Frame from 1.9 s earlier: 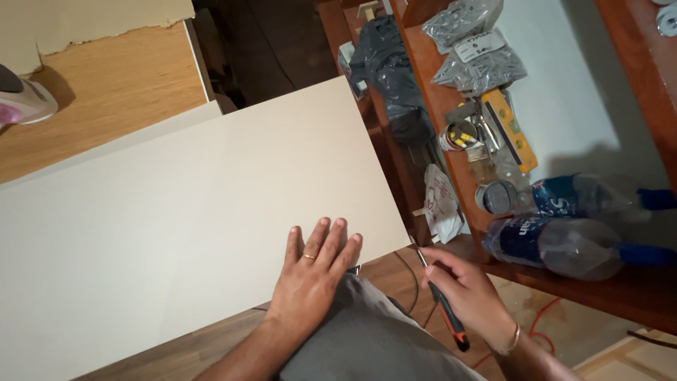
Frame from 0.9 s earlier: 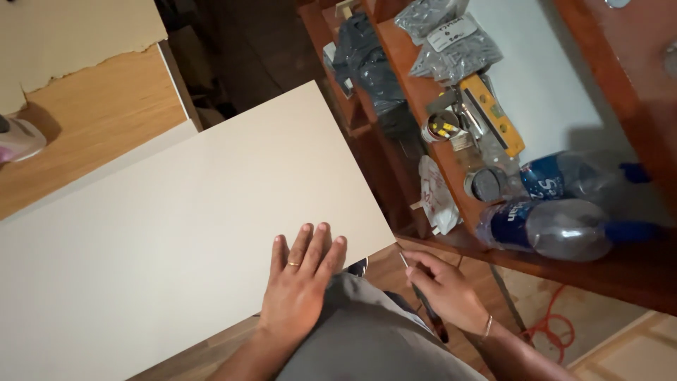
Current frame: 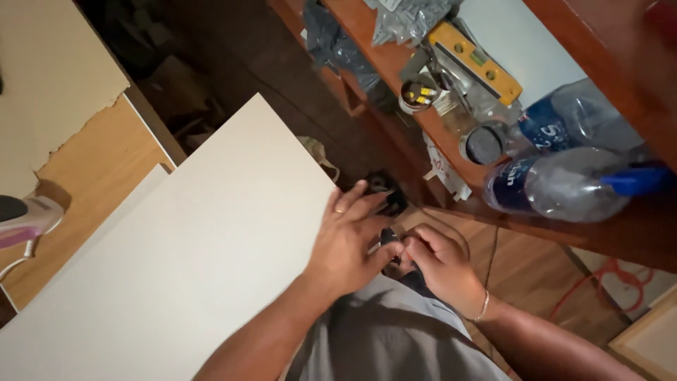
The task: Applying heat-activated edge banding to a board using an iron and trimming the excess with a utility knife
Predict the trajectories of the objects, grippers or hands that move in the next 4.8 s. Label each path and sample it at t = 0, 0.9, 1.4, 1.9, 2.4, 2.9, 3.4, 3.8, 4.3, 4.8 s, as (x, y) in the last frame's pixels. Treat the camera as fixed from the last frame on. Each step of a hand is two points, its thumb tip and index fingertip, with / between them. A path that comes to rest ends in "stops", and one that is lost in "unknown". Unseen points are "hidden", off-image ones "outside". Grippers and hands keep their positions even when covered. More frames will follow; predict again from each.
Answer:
black and orange utility knife: (413, 273) (408, 273) (405, 273) (408, 275) (411, 278) (414, 280) (409, 279) (424, 277) (421, 264) (396, 267)
left hand: (402, 249)/(391, 227) (351, 273)/(321, 222) (352, 273)/(322, 224) (353, 273)/(323, 224) (353, 273)/(322, 224) (353, 273)/(322, 224) (353, 273)/(323, 224) (357, 270)/(327, 220) (377, 255)/(395, 238) (383, 254)/(378, 222)
right hand: (401, 241)/(403, 255) (388, 245)/(385, 261) (386, 246)/(390, 262) (387, 247)/(390, 265) (390, 249)/(385, 266) (391, 251)/(393, 269) (389, 250)/(391, 269) (408, 245)/(398, 261) (406, 229)/(405, 242) (381, 240)/(379, 249)

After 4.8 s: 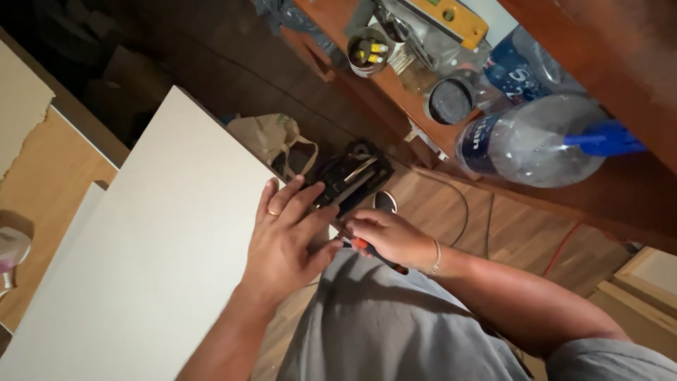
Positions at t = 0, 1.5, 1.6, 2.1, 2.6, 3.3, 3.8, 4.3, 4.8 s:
black and orange utility knife: (369, 249) (367, 251) (369, 252) (376, 246) (394, 257) (392, 275) (382, 282) (376, 291) (375, 288)
left hand: (344, 244)/(336, 209) (345, 243)/(335, 217) (345, 243)/(335, 217) (342, 243)/(327, 209) (307, 310)/(298, 265) (157, 302)/(121, 277) (141, 302)/(102, 271) stops
right hand: (350, 222)/(349, 232) (348, 229)/(353, 244) (349, 230)/(354, 245) (355, 216)/(362, 230) (381, 227)/(385, 241) (364, 234)/(367, 256) (356, 233)/(357, 248) (355, 238)/(349, 245) (353, 236)/(348, 242)

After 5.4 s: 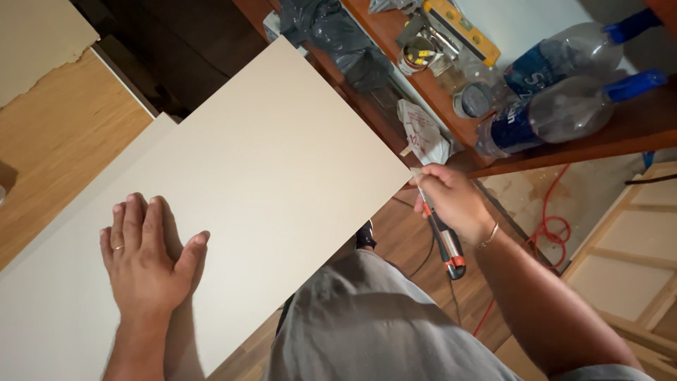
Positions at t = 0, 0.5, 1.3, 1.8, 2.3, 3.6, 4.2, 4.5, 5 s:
black and orange utility knife: (442, 230) (433, 235) (430, 185) (421, 178) (420, 181) (437, 216) (439, 221) stops
right hand: (421, 181)/(411, 189) (412, 189)/(399, 190) (421, 173)/(418, 183) (419, 172)/(417, 180) (418, 175)/(421, 188) (424, 190)/(421, 203) (423, 190)/(422, 200) (424, 194)/(421, 208) (417, 185)/(422, 207)

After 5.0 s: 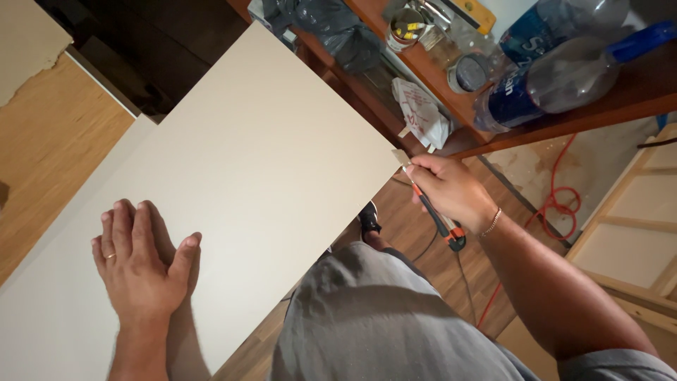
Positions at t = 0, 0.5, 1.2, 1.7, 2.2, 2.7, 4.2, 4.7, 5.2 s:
black and orange utility knife: (433, 207) (433, 210) (425, 219) (425, 217) (426, 219) (415, 231) (418, 227) (413, 235) (416, 228)
left hand: (192, 240)/(141, 207) (192, 240)/(142, 206) (192, 239)/(142, 205) (129, 260)/(83, 235) stops
right hand: (411, 168)/(417, 190) (413, 169)/(412, 187) (402, 171)/(396, 185) (408, 168)/(400, 176) (404, 171)/(399, 181) (393, 182)/(390, 198) (401, 178)/(390, 194) (394, 187)/(383, 199) (396, 182)/(386, 193)

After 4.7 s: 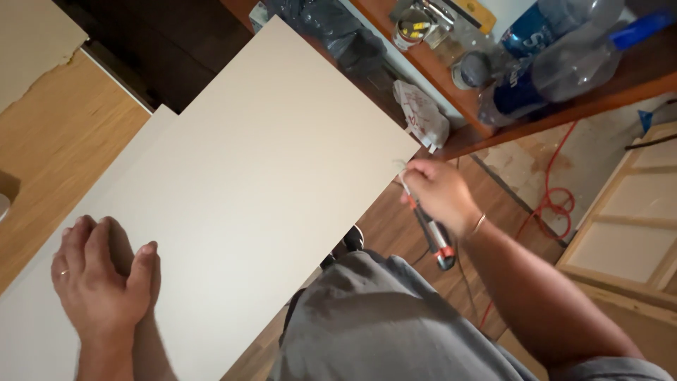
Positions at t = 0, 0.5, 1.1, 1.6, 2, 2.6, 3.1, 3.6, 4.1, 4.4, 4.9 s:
black and orange utility knife: (428, 222) (432, 215) (405, 246) (386, 271) (367, 294) (351, 313) (345, 322) (323, 349) outside outside outside
left hand: (149, 250)/(103, 225) (148, 249)/(105, 225) (146, 246)/(105, 225) (148, 246)/(106, 224) (149, 268)/(112, 233) (79, 360)/(36, 323) (81, 361)/(37, 324) (80, 361)/(35, 326) (76, 360)/(32, 321) stops
right hand: (409, 176)/(398, 188) (411, 171)/(401, 182) (389, 198)/(380, 209) (368, 223)/(359, 233) (349, 243)/(343, 258) (332, 263)/(325, 277) (328, 275)/(318, 283) (305, 303)/(296, 309) (269, 336)/(264, 350) (250, 355)/(244, 368) (231, 378)/outside

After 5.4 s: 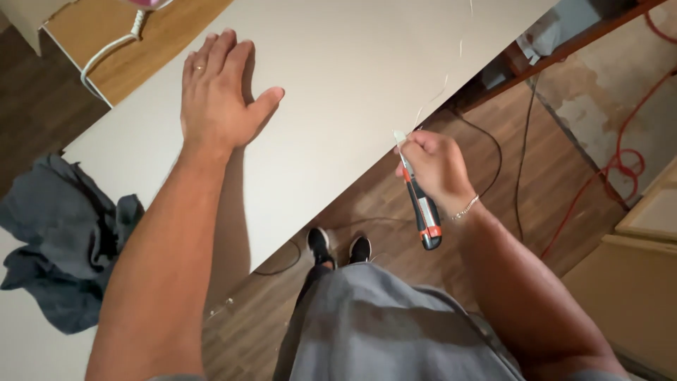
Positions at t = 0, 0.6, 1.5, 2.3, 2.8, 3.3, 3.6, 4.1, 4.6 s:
black and orange utility knife: (420, 199) (395, 216) (379, 235) (367, 245) (374, 225) (495, 183) (583, 97) (638, 16) (648, 9)
left hand: (277, 93)/(247, 46) (278, 90)/(247, 45) (280, 91)/(251, 46) (279, 90)/(250, 47) (280, 89)/(251, 45) (286, 94)/(252, 48) (347, 131)/(326, 91) (300, 117)/(272, 77) (284, 119)/(255, 79)
right hand: (409, 149)/(396, 162) (385, 166)/(376, 180) (369, 183)/(359, 197) (350, 194)/(340, 205) (383, 183)/(370, 192) (509, 132)/(501, 139) (594, 42)/(578, 51) outside outside

